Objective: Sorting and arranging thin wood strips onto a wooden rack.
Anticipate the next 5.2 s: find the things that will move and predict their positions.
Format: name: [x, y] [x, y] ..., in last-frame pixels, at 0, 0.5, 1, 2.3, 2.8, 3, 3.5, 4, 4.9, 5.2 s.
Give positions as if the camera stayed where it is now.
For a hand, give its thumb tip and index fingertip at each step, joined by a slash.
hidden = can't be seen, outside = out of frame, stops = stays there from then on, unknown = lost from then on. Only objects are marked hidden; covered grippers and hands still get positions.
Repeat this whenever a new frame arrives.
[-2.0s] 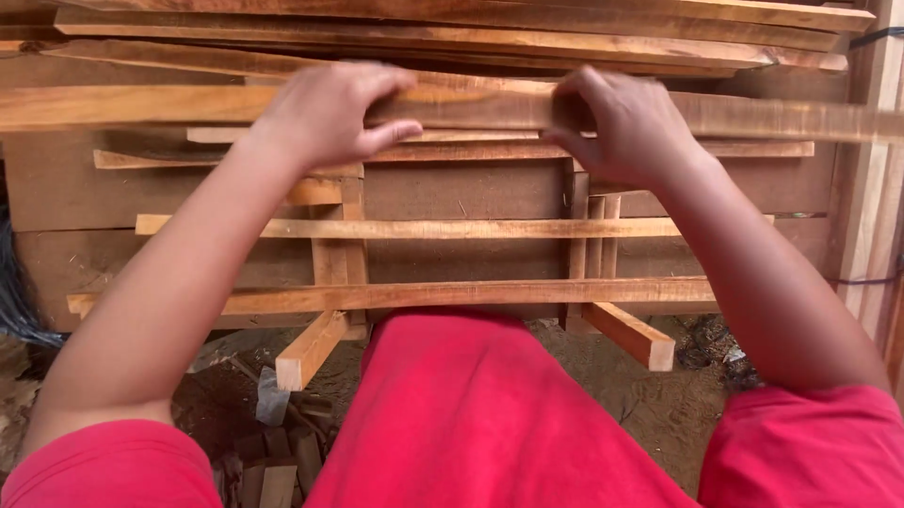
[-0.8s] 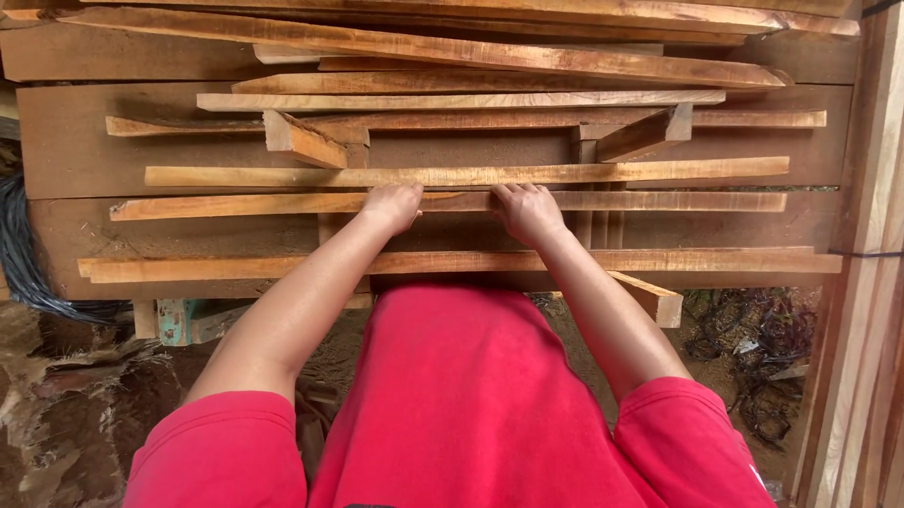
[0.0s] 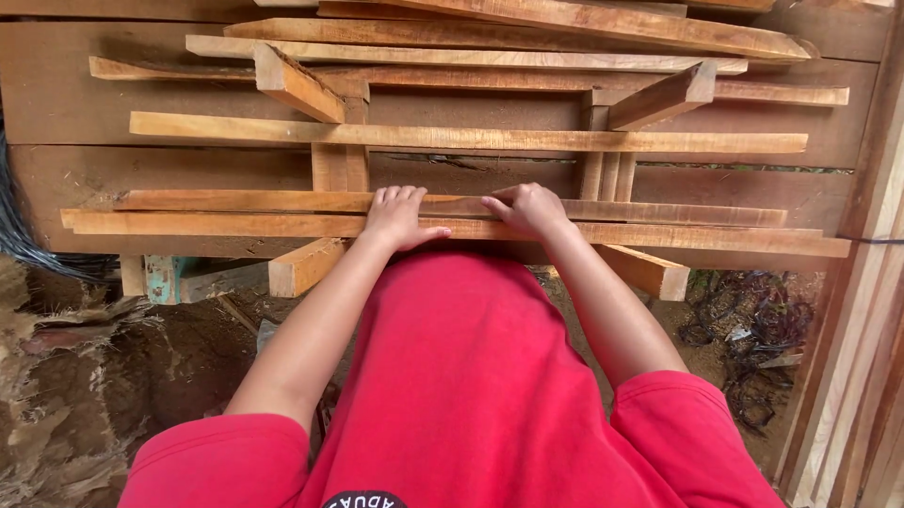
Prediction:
light tan square-ended wood strip: [469, 138] [469, 138] [469, 138] [469, 138] [469, 138] [476, 132] [469, 132] [461, 186] [459, 195] [463, 196]
left hand: [448, 230]/[422, 191] [445, 239]/[425, 200] [444, 241]/[427, 188] [451, 234]/[430, 198] [449, 177]/[432, 130] [451, 184]/[432, 137] [469, 186]/[438, 146] [477, 227]/[462, 183] [444, 206]/[437, 192] [451, 206]/[441, 189]
right hand: [486, 203]/[494, 200] [478, 215]/[495, 209] [483, 214]/[496, 190] [481, 200]/[493, 201] [501, 153]/[516, 126] [501, 159]/[512, 138] [491, 156]/[503, 142] [477, 196]/[487, 192] [460, 205]/[476, 200] [460, 210]/[476, 201]

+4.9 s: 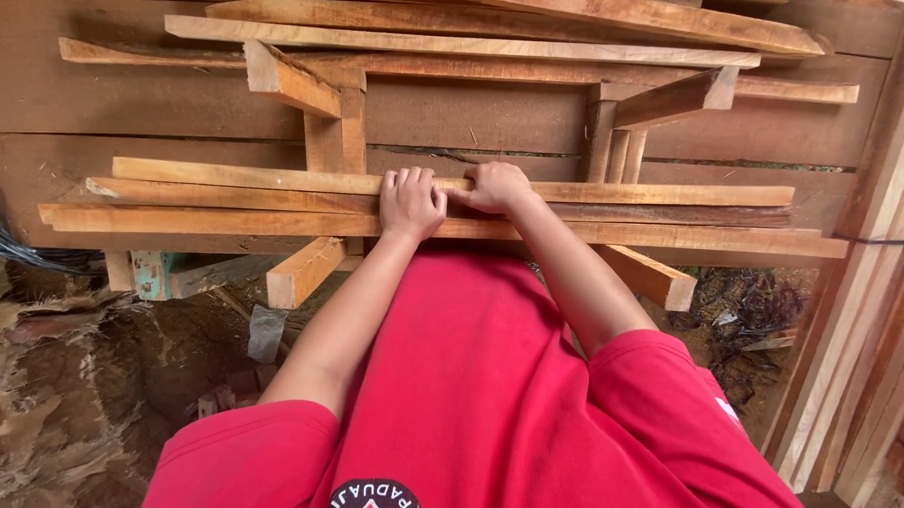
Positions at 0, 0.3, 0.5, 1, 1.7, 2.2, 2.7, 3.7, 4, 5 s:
light tan square-ended wood strip: [452, 188] [454, 189] [450, 188] [451, 187] [458, 185] [464, 183] [457, 180] [497, 176] [497, 176] [490, 180]
left hand: [436, 192]/[429, 177] [443, 192]/[433, 174] [450, 254]/[455, 193] [445, 238]/[440, 205] [448, 239]/[443, 208] [460, 236]/[451, 195] [441, 194]/[432, 168] [485, 198]/[459, 173] [479, 186]/[457, 175] [468, 189]/[449, 174]
right hand: [452, 192]/[469, 186] [452, 197]/[470, 187] [455, 198]/[474, 187] [453, 201]/[473, 190] [456, 194]/[475, 186] [467, 191]/[492, 184] [462, 191]/[476, 172] [492, 191]/[520, 179] [493, 185]/[518, 180] [484, 191]/[512, 181]

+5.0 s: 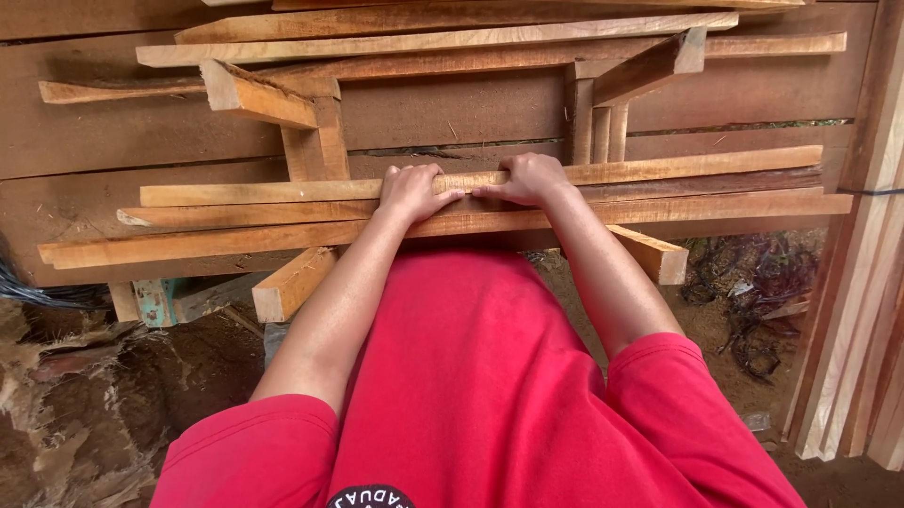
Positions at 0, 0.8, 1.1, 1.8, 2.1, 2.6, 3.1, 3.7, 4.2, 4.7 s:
long orange wood strip: [452, 224] [442, 223] [425, 223] [419, 228] [428, 225] stops
orange wood strip with pointed ends: [575, 5] [575, 5] [575, 5] [575, 5] [575, 5] [575, 5] outside [464, 16] [462, 125] [449, 138]
left hand: [459, 193]/[441, 181] [464, 230]/[466, 205] [445, 234]/[446, 210] [444, 243]/[437, 172] [465, 204]/[440, 180] [418, 17]/outside [394, 19]/outside [411, 36]/[406, 10] [421, 144]/[417, 118] [425, 155]/[428, 131]
right hand: [474, 194]/[503, 181] [473, 193]/[501, 180] [473, 193]/[500, 180] [462, 187]/[493, 186] [463, 180]/[490, 191] [477, 18]/outside [496, 10]/outside [508, 44]/[543, 27] [504, 148]/[513, 116] [492, 153]/[491, 123]

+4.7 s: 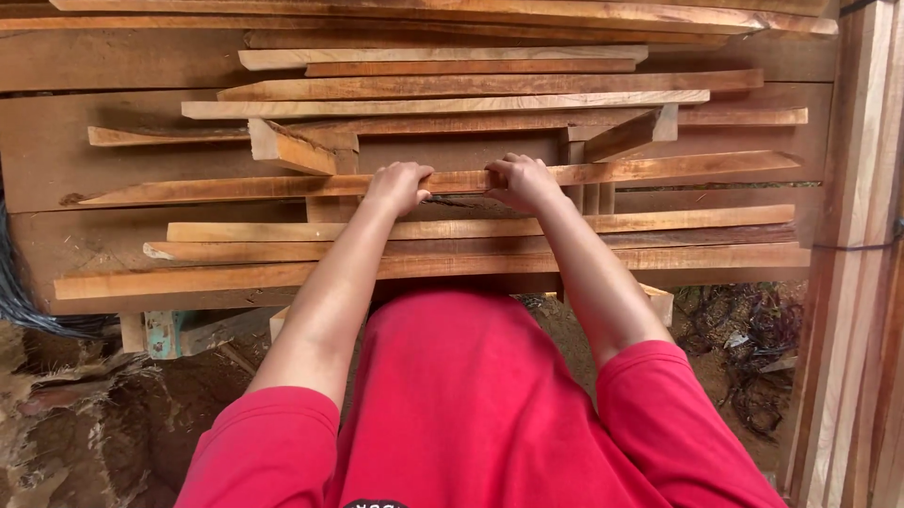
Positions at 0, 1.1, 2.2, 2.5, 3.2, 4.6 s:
orange wood strip with pointed ends: [449, 182] [437, 218] [437, 229] [436, 228] [430, 233] [437, 240]
left hand: [427, 197]/[430, 175] [431, 225]/[418, 206] [441, 251]/[420, 216] [443, 256]/[418, 208] [446, 257]/[421, 211] [444, 260]/[436, 212]
right hand: [489, 196]/[489, 169] [473, 226]/[491, 205] [484, 233]/[484, 219] [470, 239]/[473, 217] [468, 244]/[467, 227] [465, 244]/[473, 234]

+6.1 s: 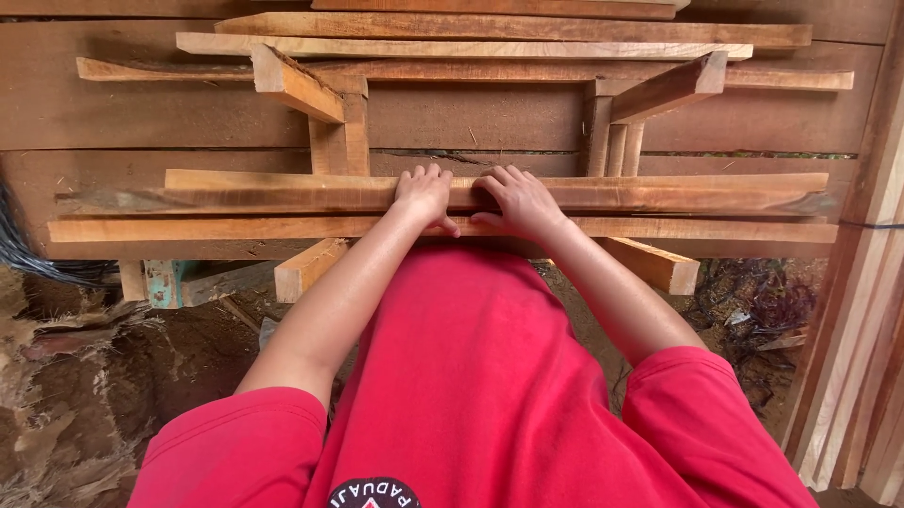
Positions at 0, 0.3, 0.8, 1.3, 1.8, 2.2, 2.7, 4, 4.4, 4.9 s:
orange wood strip with pointed ends: [455, 198] [447, 206] [453, 200] [456, 193] [451, 217] [452, 214] [454, 220] stops
left hand: [455, 237]/[444, 182] [447, 236]/[438, 180] [445, 208]/[438, 190] [441, 205]/[442, 189] [435, 233]/[440, 204] [434, 240]/[443, 196] [433, 235]/[433, 210] [442, 184]/[431, 175] [450, 128]/[434, 129] outside
right hand: [475, 218]/[478, 184] [482, 213]/[487, 193] [485, 207]/[489, 188] [484, 202]/[483, 187] [484, 235]/[483, 210] [479, 242]/[478, 199] [487, 238]/[486, 209] [480, 188]/[499, 175] [493, 92]/[506, 90] outside

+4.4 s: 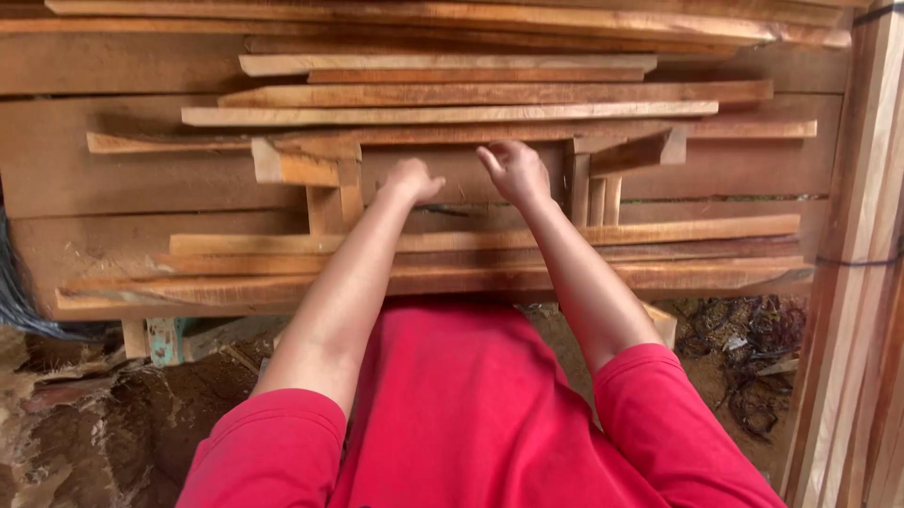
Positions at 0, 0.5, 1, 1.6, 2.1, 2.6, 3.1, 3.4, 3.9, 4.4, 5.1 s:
extra-long pale wood strip: hidden outside outside outside [467, 198] [442, 201] [438, 206] [436, 211] [436, 211] [433, 213] [431, 238]
left hand: [439, 187]/[423, 187] outside outside outside [401, 223]/[399, 193] [392, 215]/[394, 195] [411, 209]/[402, 200] [412, 217]/[401, 203] [411, 222]/[400, 204] [415, 225]/[397, 205] [414, 231]/[407, 231]
right hand: [477, 155]/[490, 151] outside outside outside [536, 220]/[544, 195] [484, 214]/[494, 201] [463, 208]/[476, 202] [463, 212]/[475, 204] [459, 216]/[472, 206] [456, 221]/[481, 206] [463, 251]/[469, 235]

